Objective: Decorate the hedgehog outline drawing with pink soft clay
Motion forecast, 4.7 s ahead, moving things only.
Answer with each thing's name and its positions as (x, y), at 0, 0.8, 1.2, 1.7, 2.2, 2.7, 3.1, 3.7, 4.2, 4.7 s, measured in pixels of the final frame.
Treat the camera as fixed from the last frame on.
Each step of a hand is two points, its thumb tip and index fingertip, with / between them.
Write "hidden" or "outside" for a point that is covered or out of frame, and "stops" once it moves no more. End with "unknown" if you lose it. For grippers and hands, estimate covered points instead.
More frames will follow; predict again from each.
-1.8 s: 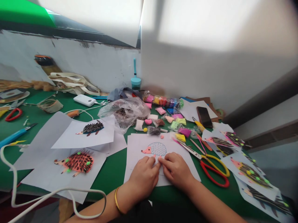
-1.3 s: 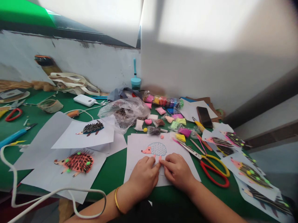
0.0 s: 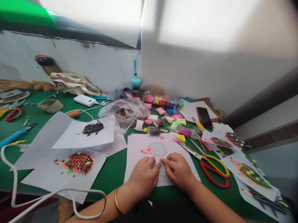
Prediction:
left hand: (157, 171)/(161, 164) (156, 171)/(161, 159) (156, 171)/(162, 159) (156, 171)/(163, 160) (156, 172)/(163, 160) (156, 171)/(162, 159) (157, 172)/(161, 164) (157, 171)/(160, 165) (155, 168)/(157, 157) (156, 168)/(158, 155)

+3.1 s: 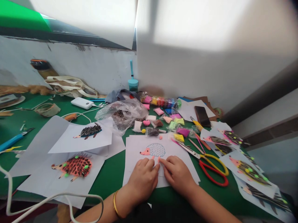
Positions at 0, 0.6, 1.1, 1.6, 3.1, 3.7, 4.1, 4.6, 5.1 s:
pink sculpting tool: (179, 144) (179, 144) (179, 144) (179, 144) (175, 145) (171, 155) (168, 153) (168, 156) (168, 156)
left hand: (156, 173)/(160, 165) (156, 173)/(159, 166) (154, 169)/(156, 158) (156, 169)/(156, 156) (158, 178)/(159, 173) (159, 180)/(162, 167) stops
right hand: (165, 167)/(159, 161) (164, 166)/(158, 159) (164, 166)/(159, 156) (164, 167)/(159, 156) (177, 146)/(177, 147) (173, 154)/(167, 153) (169, 151)/(166, 155) (165, 156)/(163, 156) (165, 156)/(163, 157)

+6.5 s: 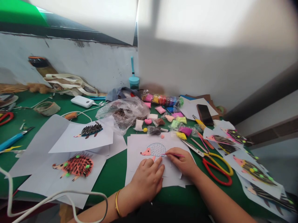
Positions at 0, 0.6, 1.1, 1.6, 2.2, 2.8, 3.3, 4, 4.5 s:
pink sculpting tool: (173, 155) (172, 155) (173, 156) (172, 156) (171, 165) (173, 167) (173, 168) (173, 167) (175, 161)
right hand: (169, 155)/(165, 155) (169, 155)/(166, 156) (169, 156)/(166, 157) (169, 155)/(166, 156) (168, 165)/(165, 167) (167, 164)/(168, 169) (167, 164)/(168, 170) (167, 164)/(169, 170) (170, 160)/(169, 162)

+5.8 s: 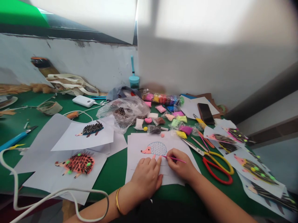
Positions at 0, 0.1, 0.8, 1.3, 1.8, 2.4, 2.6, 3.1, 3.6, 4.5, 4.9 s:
pink sculpting tool: (174, 159) (173, 159) (174, 158) (174, 158) (173, 156) (175, 157) (174, 157) (174, 157) (176, 156) (183, 158) (183, 167)
left hand: (160, 174)/(161, 159) (161, 174)/(162, 158) (161, 173)/(162, 156) (162, 175)/(162, 158) (163, 176)/(161, 157) (161, 177)/(162, 163) (155, 174)/(153, 170) (159, 178)/(158, 163) (154, 164)/(154, 152) (156, 166)/(158, 152) (154, 162)/(154, 143)
right hand: (169, 158)/(168, 160) (169, 158)/(168, 159) (169, 156)/(168, 159) (168, 157)/(166, 159) (167, 155)/(166, 156) (168, 154)/(166, 156) (168, 154)/(166, 156) (168, 155)/(166, 156) (169, 153)/(167, 154) (184, 148)/(177, 144) (155, 133)/(154, 126)

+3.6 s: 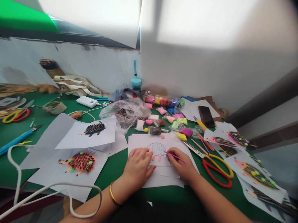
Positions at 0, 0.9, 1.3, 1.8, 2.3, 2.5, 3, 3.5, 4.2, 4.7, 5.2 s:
pink sculpting tool: (175, 156) (182, 158) (182, 167) (182, 167) (182, 167) (182, 167) (182, 167) (182, 167) (182, 167) (182, 167) hidden
small bag of black clay: (155, 131) (155, 131) (155, 131) (166, 142) (161, 159) (160, 165) (163, 159) (167, 162) (157, 162) (175, 136) (174, 139)
left hand: (154, 165)/(154, 153) (155, 167)/(158, 153) (154, 163)/(154, 144) (160, 144)/(158, 142) (157, 157)/(152, 151) (155, 164)/(151, 155) (152, 156)/(158, 152) (161, 156)/(160, 161) (152, 156)/(149, 162) (150, 143)/(149, 152) (150, 150)/(148, 153)
right hand: (169, 155)/(167, 156) (184, 150)/(177, 146) (156, 134)/(155, 127) (164, 145)/(163, 135) (159, 160)/(157, 155) (158, 162)/(156, 158) (161, 160)/(159, 151) (164, 164)/(162, 157) (155, 165)/(154, 158) (176, 140)/(175, 136) (177, 145)/(176, 136)

